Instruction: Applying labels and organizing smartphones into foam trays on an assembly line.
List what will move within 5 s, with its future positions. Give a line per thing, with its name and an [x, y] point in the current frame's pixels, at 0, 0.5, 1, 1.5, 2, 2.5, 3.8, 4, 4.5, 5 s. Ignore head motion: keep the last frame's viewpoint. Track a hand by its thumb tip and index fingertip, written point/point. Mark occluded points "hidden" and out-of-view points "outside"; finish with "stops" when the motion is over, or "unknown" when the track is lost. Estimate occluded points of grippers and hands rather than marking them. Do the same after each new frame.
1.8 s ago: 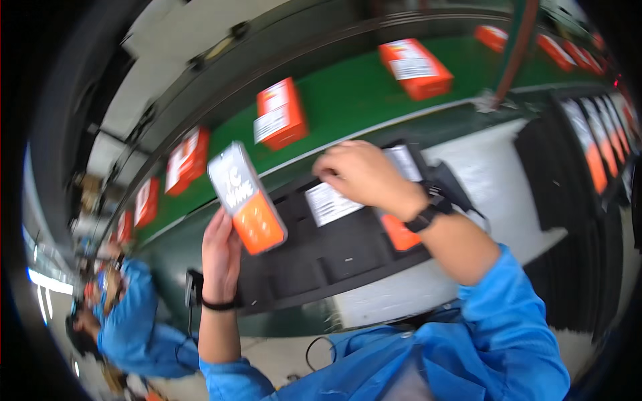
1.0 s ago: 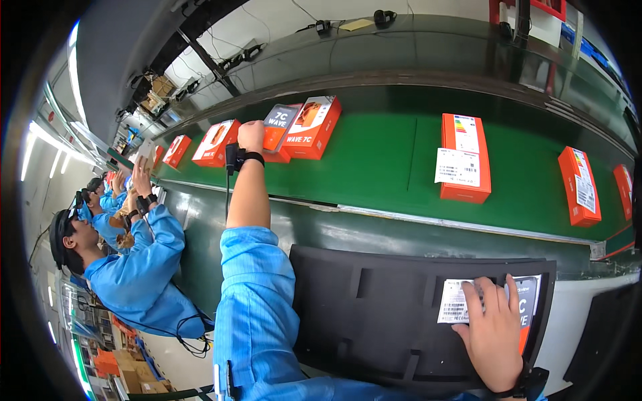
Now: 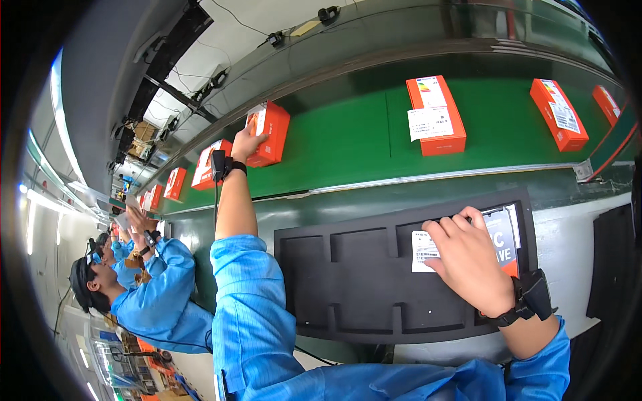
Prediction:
orange phone box (lid): [269, 132] [278, 126] [284, 125] [283, 150] stops
white barcode label: [425, 251] [416, 248] [405, 249] [381, 241] [285, 144] [283, 158] stops
smartphone in grey and orange wrap: [502, 244] [502, 244] [502, 244] [502, 244] [502, 244] [502, 244] [253, 208] [205, 184] [215, 157] [217, 160]
orange phone box (lid): [210, 164] [210, 164] [210, 164] [210, 164] [210, 164] [210, 164] [210, 164] [210, 164] [210, 164] [234, 156]
white barcode label: hidden hidden hidden hidden hidden hidden [425, 222] [443, 229] [461, 249] [449, 244]
left hand: [265, 137]/[256, 123] [275, 121]/[269, 112] [280, 120]/[276, 111] [347, 208]/[356, 197] [287, 150]/[287, 144] [271, 156]/[259, 149] [236, 201]/[248, 193] [195, 184]/[199, 178] [205, 155]/[208, 153] [255, 159]/[244, 142]
right hand: [434, 260]/[433, 231] [426, 260]/[424, 230] [418, 249]/[413, 232] [386, 221]/[390, 206] [371, 200]/[377, 166] [370, 197]/[374, 164] [431, 245]/[424, 217] [437, 255]/[436, 231] [420, 254]/[446, 240] [409, 249]/[433, 237]

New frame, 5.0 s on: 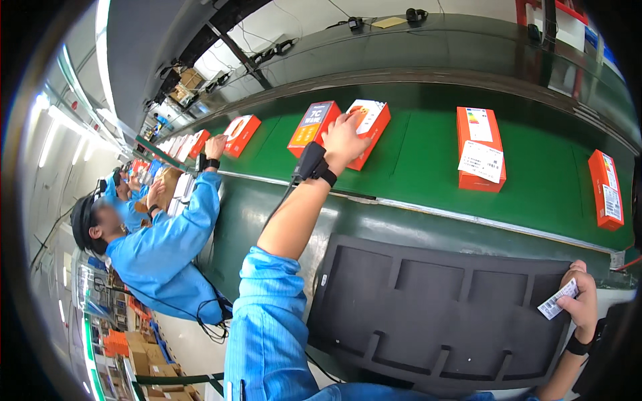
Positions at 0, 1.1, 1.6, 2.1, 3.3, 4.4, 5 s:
orange phone box (lid): [367, 128] [323, 128] [456, 160] stops
white barcode label: [558, 300] [549, 291] [528, 278] [426, 192] [451, 167] stops
black foam tray: [441, 316] [441, 316] [441, 316] [441, 316] hidden outside hidden
left hand: [366, 141]/[356, 114] [337, 134]/[324, 115] [303, 130]/[310, 123] [393, 198]/[394, 199] [289, 186]/[292, 180] [269, 178]/[272, 176] [258, 205]/[264, 194]
right hand: [558, 304]/[567, 294] [548, 298]/[556, 283] [533, 283]/[534, 280] [501, 312]/[515, 285] unknown

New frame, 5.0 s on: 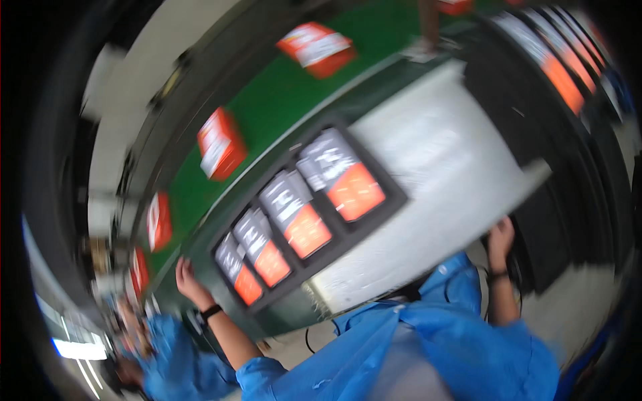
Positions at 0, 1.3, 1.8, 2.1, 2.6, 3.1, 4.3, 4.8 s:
smartphone in grey and orange wrap: [239, 269] [234, 272] [160, 245] [160, 214] [162, 205] [164, 208] hidden hidden
orange phone box (lid): [159, 221] [159, 221] [159, 221] [159, 221] [159, 221] [169, 192] [171, 195] [159, 196]
white barcode label: hidden hidden [184, 263] [182, 248] [182, 253] [179, 258] [188, 252] [175, 226]
left hand: [184, 267]/[182, 258] [236, 281]/[240, 270] [156, 257]/[155, 250] [150, 221]/[151, 218] [161, 213]/[155, 218] [193, 193]/[176, 185] [181, 194]/[169, 188] [206, 225]/[209, 220]
right hand: [491, 220]/[492, 213] [226, 231]/[226, 232] [245, 261]/[233, 244] [240, 257]/[230, 243] [239, 261]/[230, 247] [235, 262]/[232, 257] [233, 260]/[227, 254] [211, 225]/[211, 218]

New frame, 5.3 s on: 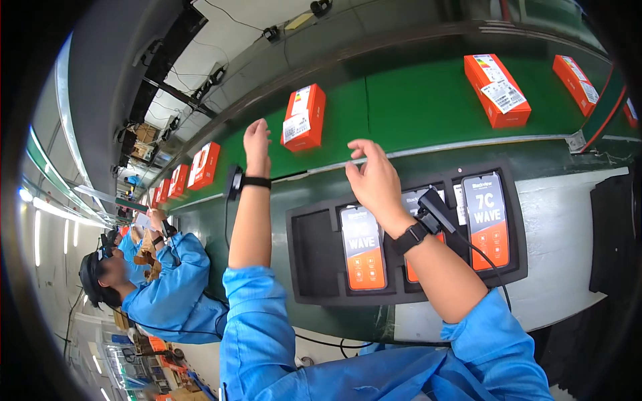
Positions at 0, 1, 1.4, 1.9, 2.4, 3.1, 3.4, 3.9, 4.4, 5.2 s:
smartphone in grey and orange wrap: [363, 248] [315, 242] [306, 235] [308, 235] [309, 235] [308, 233] [308, 233] [307, 236] [309, 235] [270, 223]
white barcode label: hidden [363, 224] [351, 226] [351, 228] [338, 231] [302, 250] [296, 246] [266, 160] [427, 218] [294, 201]
left hand: [263, 119]/[264, 119] [295, 251]/[311, 245] [294, 244]/[305, 240] [295, 242]/[307, 240] [295, 243]/[306, 239] [296, 244]/[303, 235] [294, 244]/[302, 238] [293, 244]/[303, 239] [293, 244]/[304, 241] [254, 234]/[262, 232]
right hand: [349, 165]/[354, 148] [368, 180]/[370, 181] [368, 211]/[364, 204] [367, 218]/[364, 206] [348, 230]/[347, 227] [315, 239]/[312, 231] [312, 233]/[312, 230] [304, 270]/[268, 198] [402, 389]/[337, 261] [317, 221]/[318, 171]

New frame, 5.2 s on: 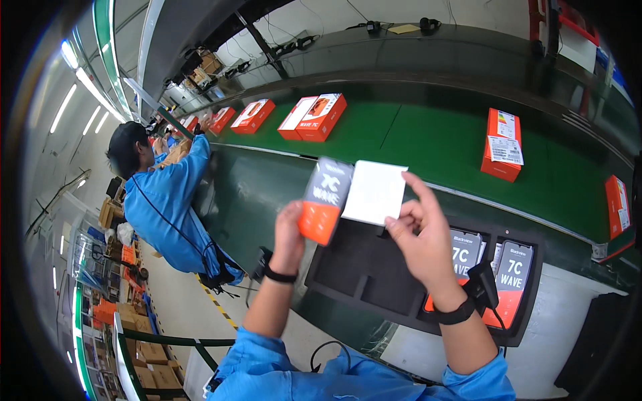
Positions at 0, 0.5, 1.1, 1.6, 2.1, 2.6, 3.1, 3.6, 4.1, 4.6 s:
smartphone in grey and orange wrap: [325, 200] [289, 110] [315, 107] [318, 112] hidden hidden hidden hidden hidden hidden
orange phone box (lid): [321, 117] [321, 117] [321, 117] [362, 114] [330, 108] [342, 115] [388, 131] stops
white barcode label: [375, 192] [325, 233] [319, 239] [316, 241] [314, 237] [349, 206] [354, 203] [365, 146] [376, 142] [376, 142]
left hand: [299, 203]/[307, 205] [273, 109]/[278, 112] [309, 104]/[302, 101] [364, 138]/[358, 115] [321, 119]/[320, 100] [337, 132]/[335, 109] [318, 123]/[326, 119] [348, 140]/[350, 132] [377, 214]/[389, 215] [440, 272]/[443, 281]
right hand: [387, 219]/[406, 176] [352, 255]/[343, 229] [341, 261]/[337, 233] [338, 262]/[334, 236] [335, 259]/[333, 233] [364, 233]/[367, 212] [371, 226]/[372, 206] [398, 212]/[396, 189] [499, 176]/[502, 156] [530, 175]/[524, 165]

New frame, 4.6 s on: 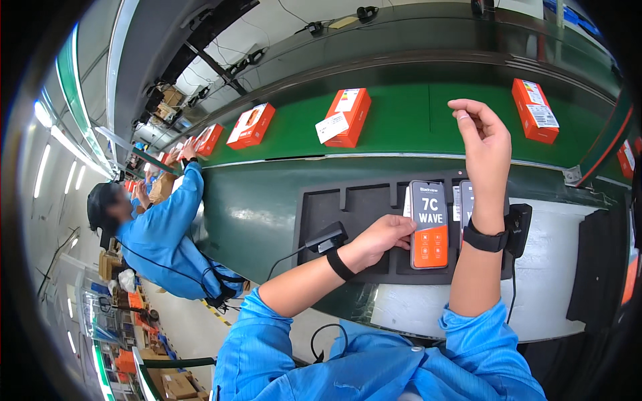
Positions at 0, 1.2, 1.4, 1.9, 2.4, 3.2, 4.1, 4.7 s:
smartphone in grey and orange wrap: [428, 225] [243, 126] [245, 129] [253, 124] hidden hidden hidden hidden
orange phone box (lid): [254, 125] [254, 125] [254, 125] [254, 125] [258, 104] [257, 124] [267, 132] [267, 132]
white barcode label: [407, 204] [407, 214] [398, 214] [382, 214] [366, 211] [338, 201] [306, 179] [256, 129]
left hand: [415, 223]/[423, 232] [230, 121]/[231, 129] [238, 129]/[237, 135] [247, 127]/[244, 123] [269, 122]/[257, 104] [255, 129]/[255, 123] [286, 165]/[295, 163] [248, 130]/[250, 129]
right hand: [461, 113]/[453, 107] [417, 224]/[419, 214] [412, 226]/[412, 214] [393, 228]/[400, 216] [379, 223]/[383, 211] [354, 208]/[359, 204] [336, 184]/[341, 182] [316, 192]/[319, 190]

